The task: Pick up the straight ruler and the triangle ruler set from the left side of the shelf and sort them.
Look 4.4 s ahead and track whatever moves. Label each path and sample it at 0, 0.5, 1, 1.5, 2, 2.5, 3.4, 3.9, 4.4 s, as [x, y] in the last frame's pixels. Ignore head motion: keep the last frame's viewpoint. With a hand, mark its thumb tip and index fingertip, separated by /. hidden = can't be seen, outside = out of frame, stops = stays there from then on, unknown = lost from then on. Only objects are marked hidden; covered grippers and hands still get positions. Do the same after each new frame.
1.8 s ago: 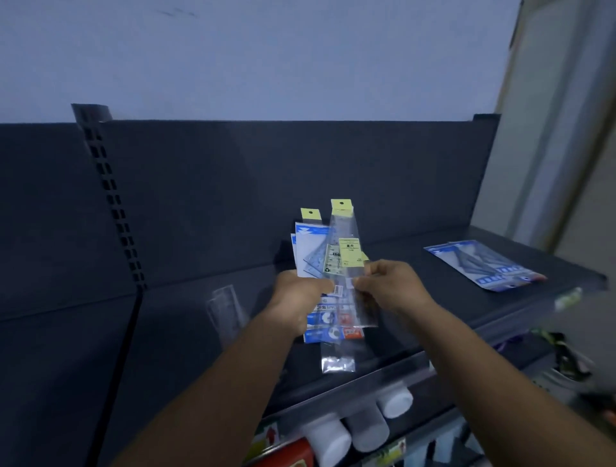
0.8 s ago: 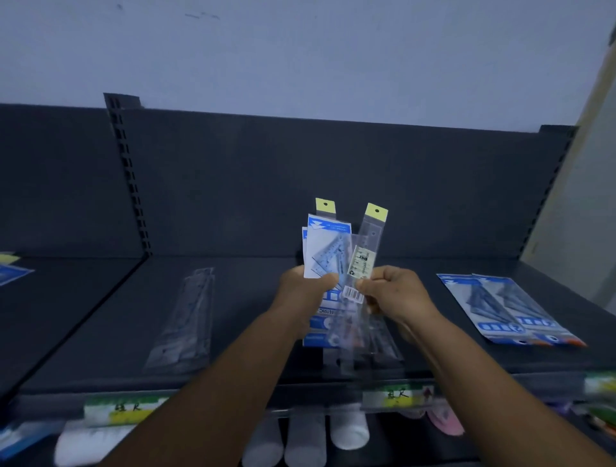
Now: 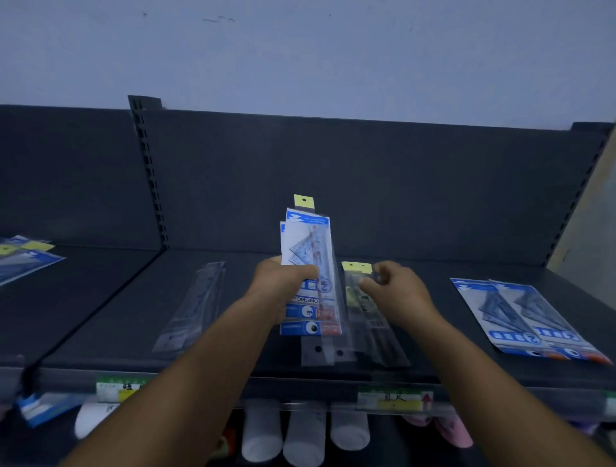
clear straight ruler: [340, 294] [229, 286] [205, 312] [205, 312] [205, 312] [205, 312] hidden hidden hidden
blue triangle ruler set: [311, 265] [131, 259] [32, 257] [174, 261] [383, 267] [534, 277] outside stops
blue triangle ruler set: [306, 294] [162, 287] [101, 289] [206, 276] [351, 283] [466, 298] [511, 289] [522, 291] [531, 296]
yellow-tagged straight ruler: [304, 204] [175, 200] [149, 198] [236, 196] [357, 212] [448, 230] [486, 220] [483, 250] [469, 274]
clear straight ruler: [317, 349] [193, 351] [143, 355] [255, 357] [379, 361] [476, 370] [503, 368] [489, 325] [462, 315]
left hand: [320, 271]/[312, 269] [197, 267]/[193, 266] [161, 266]/[158, 264] [242, 273]/[247, 267] [359, 273]/[361, 271] [447, 286]/[447, 283] [482, 275]/[482, 281] [484, 275]/[484, 275] [456, 279]/[457, 275]
right hand: [360, 277]/[371, 270] [229, 275]/[230, 280] [171, 260]/[180, 273] [273, 270]/[274, 268] [392, 275]/[392, 276] [495, 294]/[491, 293] [500, 296]/[502, 300] [515, 292]/[509, 294] [531, 302]/[524, 300]

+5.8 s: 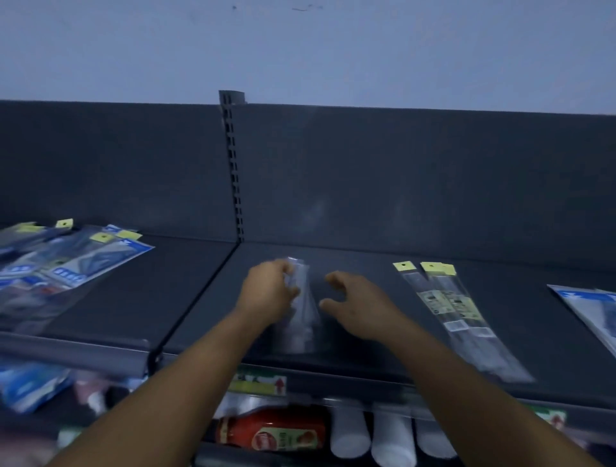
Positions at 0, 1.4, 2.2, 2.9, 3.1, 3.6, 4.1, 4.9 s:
blue triangle ruler set: [98, 262] [98, 262] [81, 252] [70, 247] [59, 246] [47, 242] [53, 222] [184, 225]
clear straight ruler: hidden hidden hidden hidden hidden [49, 313] [48, 290] [196, 300]
yellow-tagged straight ruler: hidden hidden hidden hidden hidden hidden [33, 286] [175, 297]
left hand: [295, 282]/[292, 275] [43, 272]/[35, 255] [63, 261]/[70, 233] [60, 262]/[56, 240] [46, 259]/[47, 235] [45, 261]/[39, 239] [39, 234]/[45, 223] [178, 231]/[180, 228]
right hand: [318, 299]/[324, 276] [71, 285]/[98, 257] [47, 278]/[76, 262] [52, 275]/[72, 243] [42, 275]/[61, 243] [32, 270]/[54, 247] [46, 237]/[68, 220] [179, 241]/[183, 225]

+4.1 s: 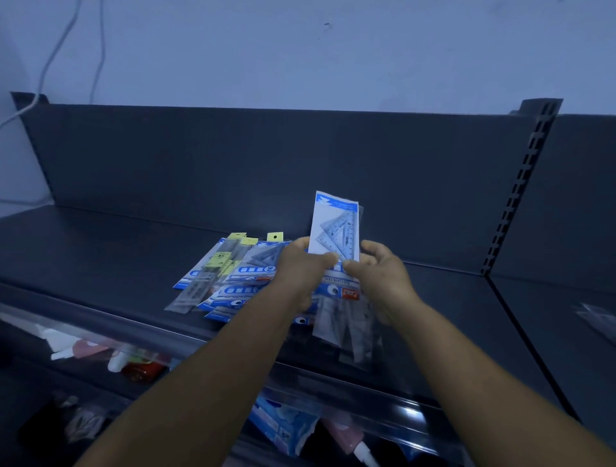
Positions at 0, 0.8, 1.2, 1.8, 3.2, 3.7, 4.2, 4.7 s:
blue triangle ruler set: [335, 245] [541, 266] outside outside outside outside outside outside
clear straight ruler: [360, 327] [608, 376] outside outside outside outside outside hidden
yellow-tagged straight ruler: [329, 318] [540, 360] outside outside outside outside outside outside
left hand: [337, 259]/[331, 245] [539, 274]/[527, 269] outside outside/[612, 300] outside outside outside outside
right hand: [342, 262]/[353, 243] [546, 289]/[544, 268] outside outside outside outside outside outside

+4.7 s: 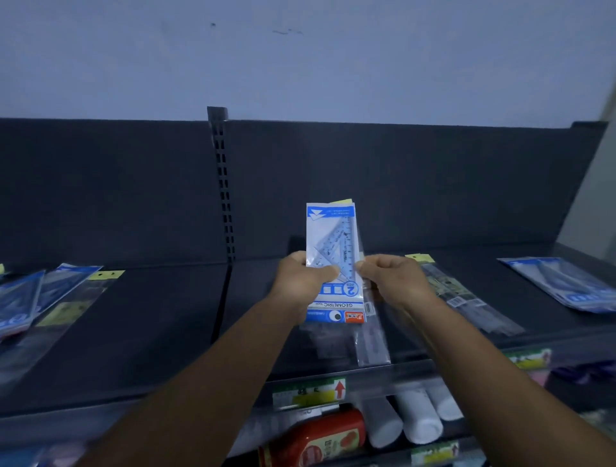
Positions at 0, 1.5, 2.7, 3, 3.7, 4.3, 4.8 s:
blue triangle ruler set: [334, 262] [555, 282] [544, 276] stops
yellow-tagged straight ruler: [366, 294] [461, 291] stops
left hand: [341, 269]/[330, 263] [554, 291]/[537, 279] [414, 296]/[391, 270] [297, 330]/[275, 290] [22, 372]/[3, 344] outside outside
right hand: [356, 266]/[351, 273] [578, 278]/[569, 282] [432, 297]/[424, 275] [322, 322]/[324, 297] [67, 343]/[93, 301] outside outside

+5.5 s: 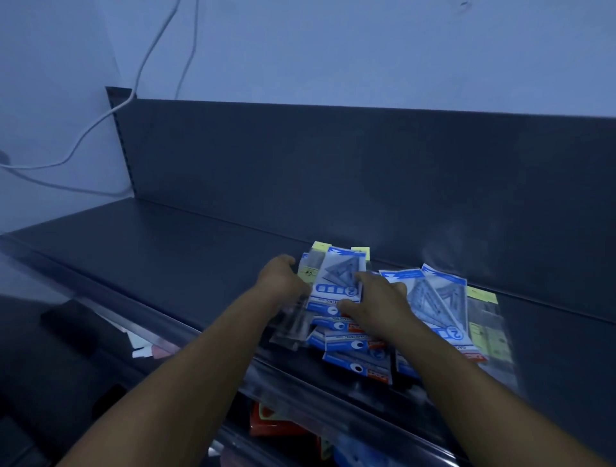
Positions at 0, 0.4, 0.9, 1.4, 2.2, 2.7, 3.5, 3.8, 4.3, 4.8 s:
blue triangle ruler set: [303, 265] [293, 259] [291, 246] [407, 257] outside outside hidden hidden hidden hidden
yellow-tagged straight ruler: [300, 294] [299, 282] [282, 244] [429, 274] outside outside outside hidden hidden hidden
left hand: [310, 288]/[292, 259] [301, 288]/[301, 286] [286, 256]/[291, 248] [428, 280]/[426, 269] outside outside outside unknown
right hand: [334, 298]/[353, 275] [339, 297]/[351, 282] [336, 269]/[344, 253] [418, 287]/[428, 270] outside outside outside unknown

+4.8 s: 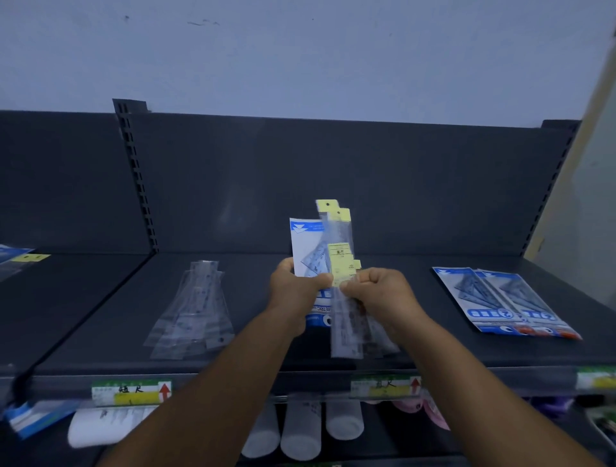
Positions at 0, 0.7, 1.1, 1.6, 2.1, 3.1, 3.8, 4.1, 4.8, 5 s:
blue triangle ruler set: [310, 270] [305, 268] [316, 262] [303, 261] [321, 263] [434, 283] [458, 297] [452, 291] [452, 291] hidden
yellow-tagged straight ruler: [345, 279] [368, 284] [378, 332] hidden hidden hidden hidden hidden hidden hidden
yellow-tagged straight ruler: [335, 274] [336, 281] [348, 273] [365, 283] [380, 334] hidden hidden hidden hidden hidden
yellow-tagged straight ruler: hidden hidden [339, 280] [331, 271] [355, 273] [354, 306] stops
left hand: [333, 277]/[316, 264] [331, 280]/[316, 265] [336, 274]/[316, 250] [325, 271]/[303, 252] [330, 268]/[319, 256] [439, 303]/[427, 271] [453, 310]/[438, 291] [385, 300]/[375, 268] [87, 329]/[88, 280] outside
right hand: [340, 286]/[346, 291] [366, 276]/[374, 274] [344, 278]/[349, 283] [361, 279]/[364, 277] [356, 275]/[359, 280] [469, 288]/[459, 281] [461, 307]/[461, 284] [392, 289]/[399, 261] [99, 325]/[137, 293] [3, 336]/[55, 303]

